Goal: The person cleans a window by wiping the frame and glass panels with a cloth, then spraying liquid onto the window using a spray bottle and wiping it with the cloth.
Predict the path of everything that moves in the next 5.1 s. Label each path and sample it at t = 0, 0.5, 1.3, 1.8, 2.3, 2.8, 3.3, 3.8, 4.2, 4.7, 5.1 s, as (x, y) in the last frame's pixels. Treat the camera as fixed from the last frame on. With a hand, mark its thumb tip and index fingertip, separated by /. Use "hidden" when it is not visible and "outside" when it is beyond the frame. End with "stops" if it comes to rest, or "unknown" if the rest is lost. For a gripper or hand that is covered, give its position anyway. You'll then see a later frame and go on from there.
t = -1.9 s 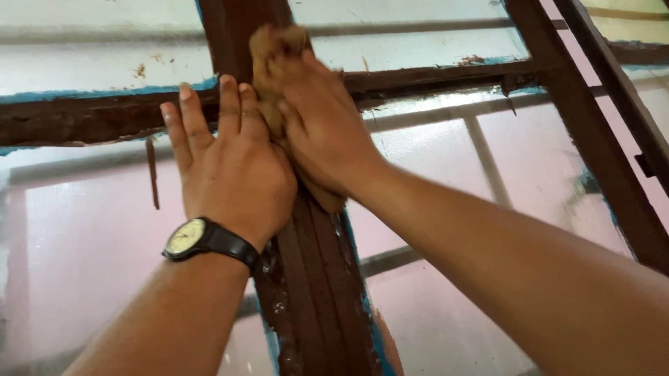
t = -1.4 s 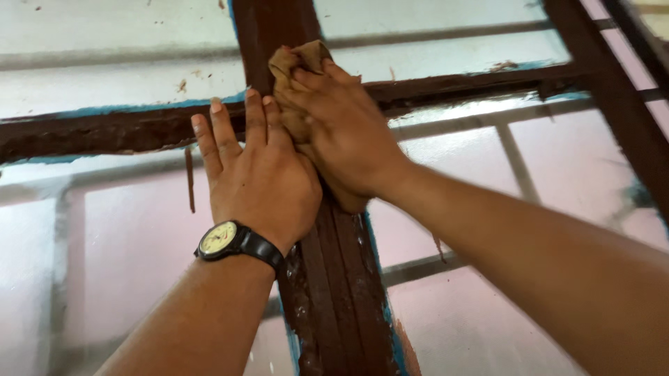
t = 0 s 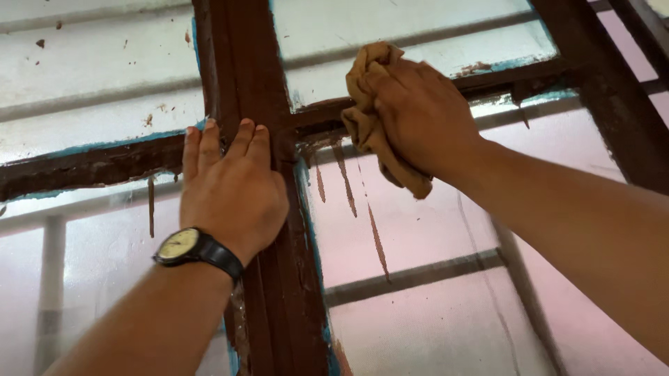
brown cleaning cloth: (376, 115) (410, 99) (422, 118) (417, 121) (469, 102) (491, 85) (506, 66) (528, 55) (545, 56) (545, 50) (542, 46)
left hand: (265, 172)/(255, 131) (281, 172)/(259, 125) (321, 161)/(299, 114) (346, 156)/(313, 104) (348, 155)/(314, 104) (373, 144)/(330, 101) (440, 132)/(409, 85) (448, 130)/(407, 89) (449, 130)/(402, 93) (453, 131)/(402, 84) (434, 130)/(401, 92)
right hand: (378, 100)/(373, 83) (404, 76)/(393, 75) (425, 101)/(409, 100) (416, 114)/(401, 107) (475, 79)/(452, 88) (490, 67)/(483, 64) (514, 50)/(512, 43) (534, 40)/(534, 30) (549, 37)/(559, 3) (552, 46)/(548, 32) (544, 39)/(546, 13)

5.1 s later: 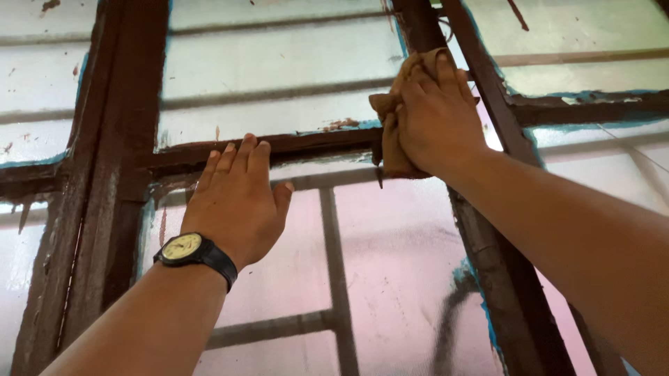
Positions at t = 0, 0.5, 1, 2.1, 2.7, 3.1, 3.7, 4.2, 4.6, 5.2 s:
brown cleaning cloth: (403, 111) (386, 95) (372, 95) (291, 99) (264, 122) (215, 112) (164, 131) (138, 144) (128, 170) (172, 161)
left hand: (282, 183)/(259, 143) (253, 200)/(238, 142) (237, 201)/(225, 145) (179, 200)/(171, 150) (139, 186)/(127, 135) (128, 191)/(116, 139) (110, 187)/(103, 146) (93, 193)/(71, 146) (92, 198)/(71, 148) (89, 199)/(70, 151)
right hand: (402, 105)/(406, 81) (388, 85)/(390, 71) (371, 108)/(373, 88) (289, 113)/(287, 100) (266, 132)/(252, 144) (218, 124)/(206, 118) (171, 141)/(142, 140) (144, 144)/(127, 121) (131, 170)/(119, 142) (182, 158)/(165, 131)

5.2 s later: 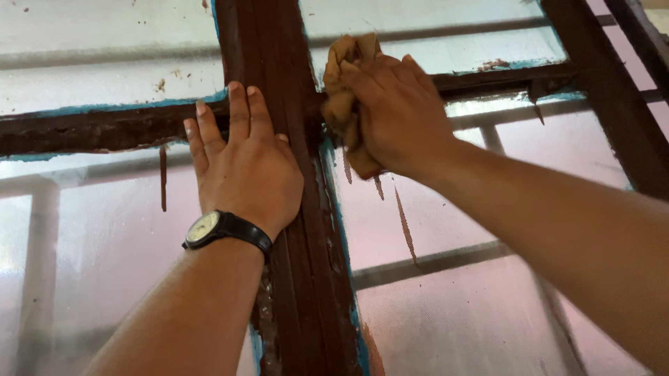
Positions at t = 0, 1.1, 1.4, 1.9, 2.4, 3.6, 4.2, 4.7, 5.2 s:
brown cleaning cloth: (349, 101) (324, 118) (347, 115) (424, 96) (479, 73) (556, 76) (568, 72) (553, 111) (562, 80)
left hand: (278, 139)/(248, 90) (294, 154)/(276, 114) (294, 163)/(272, 121) (300, 166)/(276, 118) (308, 166)/(293, 112) (448, 141)/(407, 86) (458, 142)/(406, 86) (459, 144)/(418, 93) (468, 144)/(429, 100)
right hand: (364, 97)/(345, 68) (329, 126)/(310, 102) (372, 131)/(344, 112) (430, 114)/(415, 85) (478, 96)/(469, 60) (565, 91)/(551, 59) (579, 99)/(575, 53) (558, 135)/(552, 97) (572, 106)/(576, 58)

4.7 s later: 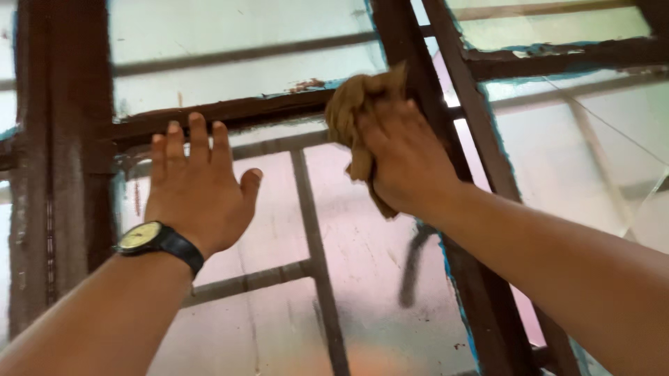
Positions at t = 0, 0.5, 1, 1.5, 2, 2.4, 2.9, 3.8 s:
brown cleaning cloth: (364, 131) (372, 99) (373, 99) (360, 82) (347, 50) (346, 53) (343, 61) (285, 91)
left hand: (253, 170)/(219, 119) (259, 170)/(229, 125) (260, 176)/(233, 127) (217, 163)/(197, 114) (204, 156)/(193, 115) (186, 160)/(169, 105) (162, 161)/(143, 109) (119, 149)/(81, 107)
right hand: (371, 154)/(363, 116) (384, 124)/(383, 76) (377, 117)/(385, 67) (358, 78)/(374, 56) (336, 45)/(351, 14) (337, 55)/(352, 19) (337, 59)/(353, 25) (295, 96)/(290, 82)

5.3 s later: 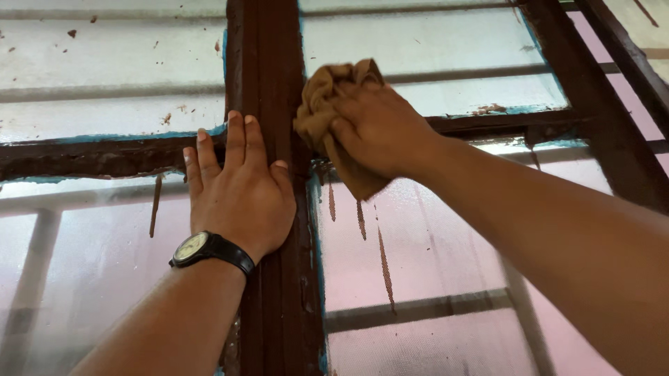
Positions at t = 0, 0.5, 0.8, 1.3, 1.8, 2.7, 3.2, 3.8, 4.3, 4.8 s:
brown cleaning cloth: (337, 121) (299, 125) (313, 98) (307, 117) (300, 154) (330, 151) (349, 150) (422, 117) (446, 114) (483, 116)
left hand: (277, 163)/(247, 117) (268, 164)/(239, 116) (262, 165)/(237, 118) (259, 166)/(239, 121) (252, 172)/(235, 124) (270, 173)/(256, 128) (280, 172)/(267, 129) (291, 177)/(264, 131) (353, 171)/(322, 121) (396, 173)/(359, 126)
right hand: (333, 120)/(331, 96) (304, 125)/(297, 101) (310, 97)/(316, 79) (308, 117)/(309, 96) (306, 154)/(303, 123) (337, 148)/(319, 130) (356, 148)/(340, 131) (422, 108)/(414, 106) (457, 134)/(456, 123) (490, 119)/(489, 109)

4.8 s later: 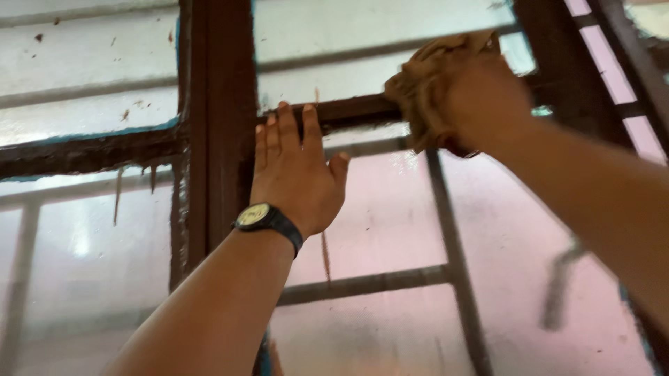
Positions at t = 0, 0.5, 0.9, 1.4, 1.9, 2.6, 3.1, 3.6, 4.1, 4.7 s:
brown cleaning cloth: (437, 90) (455, 114) (459, 109) (480, 109) (497, 94) (532, 133) (579, 179) (586, 213) (618, 269) (663, 254)
left hand: (339, 155)/(304, 110) (353, 150)/(303, 107) (368, 150)/(317, 102) (388, 151)/(333, 100) (388, 147)/(344, 91) (398, 161)/(338, 105) (446, 193)/(387, 140) (453, 219)/(397, 168) (468, 267)/(409, 199) (472, 289)/(413, 212)
right hand: (442, 93)/(446, 81) (459, 111)/(460, 84) (456, 102)/(452, 72) (483, 99)/(478, 76) (517, 89)/(518, 94) (538, 140)/(538, 91) (595, 194)/(568, 149) (610, 238)/(592, 197) (633, 283)/(605, 249) (663, 281)/(629, 240)

